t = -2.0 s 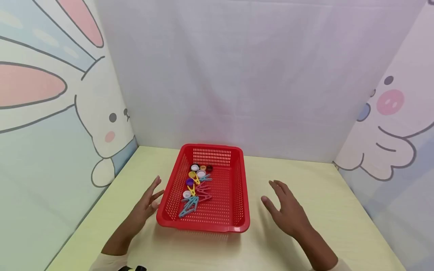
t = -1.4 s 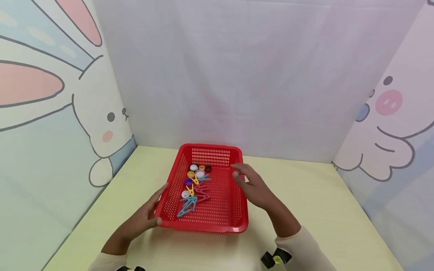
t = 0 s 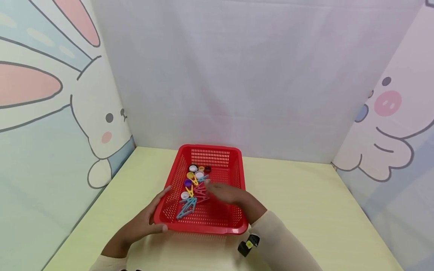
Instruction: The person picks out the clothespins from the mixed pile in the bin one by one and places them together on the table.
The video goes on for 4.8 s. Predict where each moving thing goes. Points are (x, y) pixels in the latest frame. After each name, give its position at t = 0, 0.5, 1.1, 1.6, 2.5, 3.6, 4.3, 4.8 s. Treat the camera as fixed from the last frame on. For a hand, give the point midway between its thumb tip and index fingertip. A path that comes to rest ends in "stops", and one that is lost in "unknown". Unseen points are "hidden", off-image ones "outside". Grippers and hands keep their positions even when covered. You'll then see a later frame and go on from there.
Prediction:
pink clothespin: (201, 189) (201, 189) (201, 189) (201, 189) (201, 189) (206, 187) (208, 183) (210, 183)
right hand: (203, 190) (199, 193) (200, 196) (203, 195) (208, 207) (205, 195) (203, 184) (209, 190)

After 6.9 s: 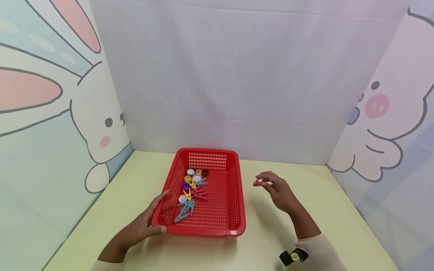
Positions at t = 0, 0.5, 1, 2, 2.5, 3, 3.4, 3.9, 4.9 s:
pink clothespin: (258, 183) (260, 189) (259, 194) (258, 199) stops
right hand: (259, 183) (262, 188) (262, 195) (262, 197) (261, 198) (257, 201) stops

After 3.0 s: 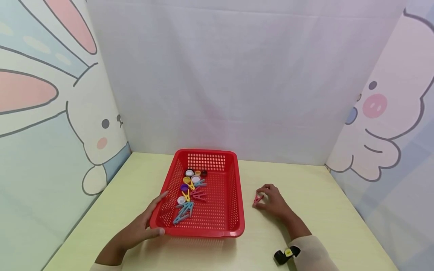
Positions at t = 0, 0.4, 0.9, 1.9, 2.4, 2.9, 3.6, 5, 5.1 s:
right hand: (256, 202) (254, 201) (253, 201) (255, 199) (253, 193) (243, 181) (207, 193) (205, 215) (205, 216)

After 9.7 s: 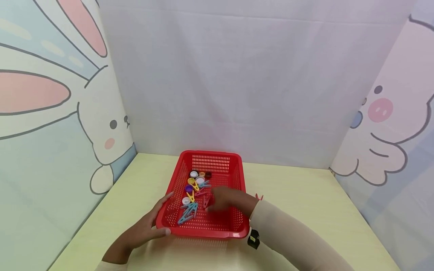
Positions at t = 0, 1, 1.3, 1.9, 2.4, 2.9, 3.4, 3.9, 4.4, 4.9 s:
pink clothespin: (206, 202) (206, 201) (206, 202) (205, 200) (206, 198) (211, 192) (215, 191) (215, 191) (214, 192) (219, 191)
right hand: (210, 209) (202, 209) (203, 213) (208, 210) (206, 208) (208, 201) (209, 197) (210, 197) (208, 196) (215, 194)

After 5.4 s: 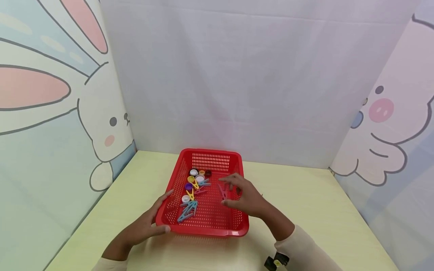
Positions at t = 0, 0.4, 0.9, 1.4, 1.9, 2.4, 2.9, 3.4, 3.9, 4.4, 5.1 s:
pink clothespin: (223, 193) (229, 193) (244, 193) (259, 196) (266, 195) (268, 197) (268, 200) stops
right hand: (220, 195) (224, 196) (239, 196) (255, 199) (263, 198) (266, 200) (266, 203) stops

